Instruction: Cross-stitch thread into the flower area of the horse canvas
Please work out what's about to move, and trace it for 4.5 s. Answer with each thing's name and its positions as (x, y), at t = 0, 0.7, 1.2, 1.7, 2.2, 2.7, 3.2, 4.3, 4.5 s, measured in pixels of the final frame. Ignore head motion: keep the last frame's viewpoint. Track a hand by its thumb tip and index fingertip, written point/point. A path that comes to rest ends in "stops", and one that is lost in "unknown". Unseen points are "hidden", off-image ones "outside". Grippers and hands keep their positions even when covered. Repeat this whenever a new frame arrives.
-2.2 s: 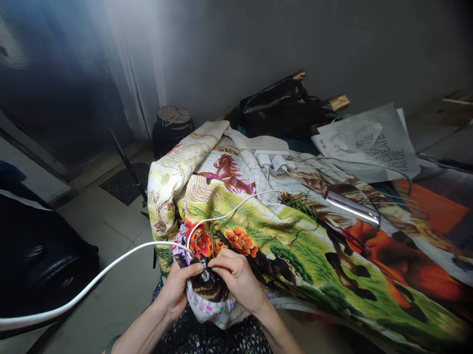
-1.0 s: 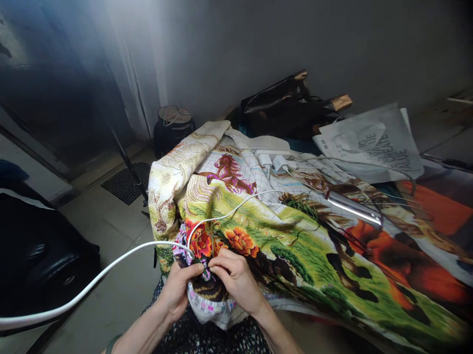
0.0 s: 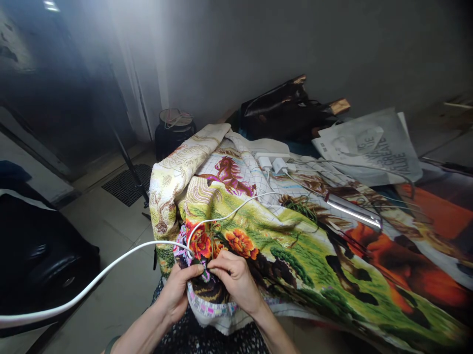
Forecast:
needle with green thread: (206, 265) (233, 290) (217, 276) (206, 266) (206, 265) (207, 268) (199, 276) (211, 262) (283, 252)
left hand: (205, 265)/(206, 257) (207, 267)/(207, 254) (203, 264)/(203, 251) (203, 264)/(204, 254) (203, 264)/(204, 255) (204, 264)/(205, 256) (203, 258)/(202, 257) (205, 259)/(205, 250) (201, 258)/(201, 244)
right hand: (211, 265)/(205, 270) (235, 291)/(225, 301) unknown

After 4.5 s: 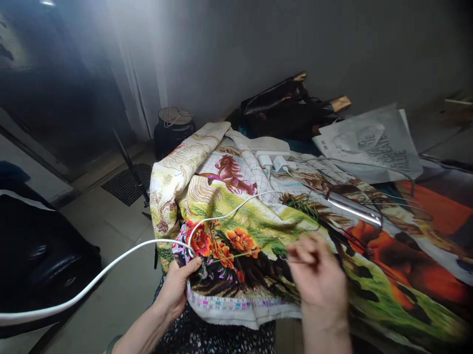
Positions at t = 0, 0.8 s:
needle with green thread: (285, 251) (207, 264)
right hand: (316, 238)/(311, 244) (214, 268)/(204, 268)

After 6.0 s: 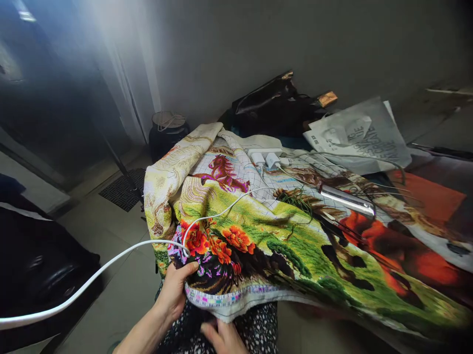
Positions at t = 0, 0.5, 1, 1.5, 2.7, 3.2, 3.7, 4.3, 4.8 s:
needle with green thread: hidden (200, 264) (198, 266) (330, 254) (199, 264) stops
left hand: (199, 262)/(196, 245) (197, 264)/(196, 255) (197, 265)/(197, 256) (195, 263)/(195, 251) (197, 264)/(196, 254) (198, 264)/(198, 251) (198, 264)/(199, 249) stops
right hand: (203, 337)/(202, 309) (206, 260)/(200, 266) (201, 267)/(195, 269) (378, 263)/(376, 283) (208, 265)/(199, 267) (208, 260)/(200, 266) (207, 262)/(201, 266) stops

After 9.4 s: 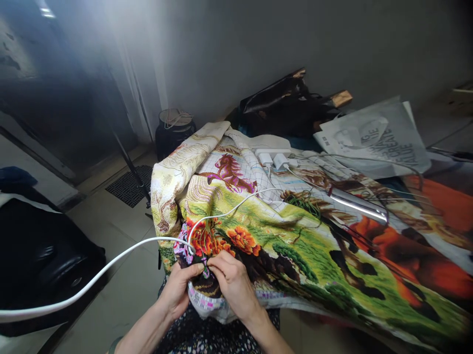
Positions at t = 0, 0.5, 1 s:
needle with green thread: (206, 263) (208, 261) (249, 268)
right hand: (213, 263)/(204, 267) (227, 277)/(216, 283) (243, 261)/(233, 269)

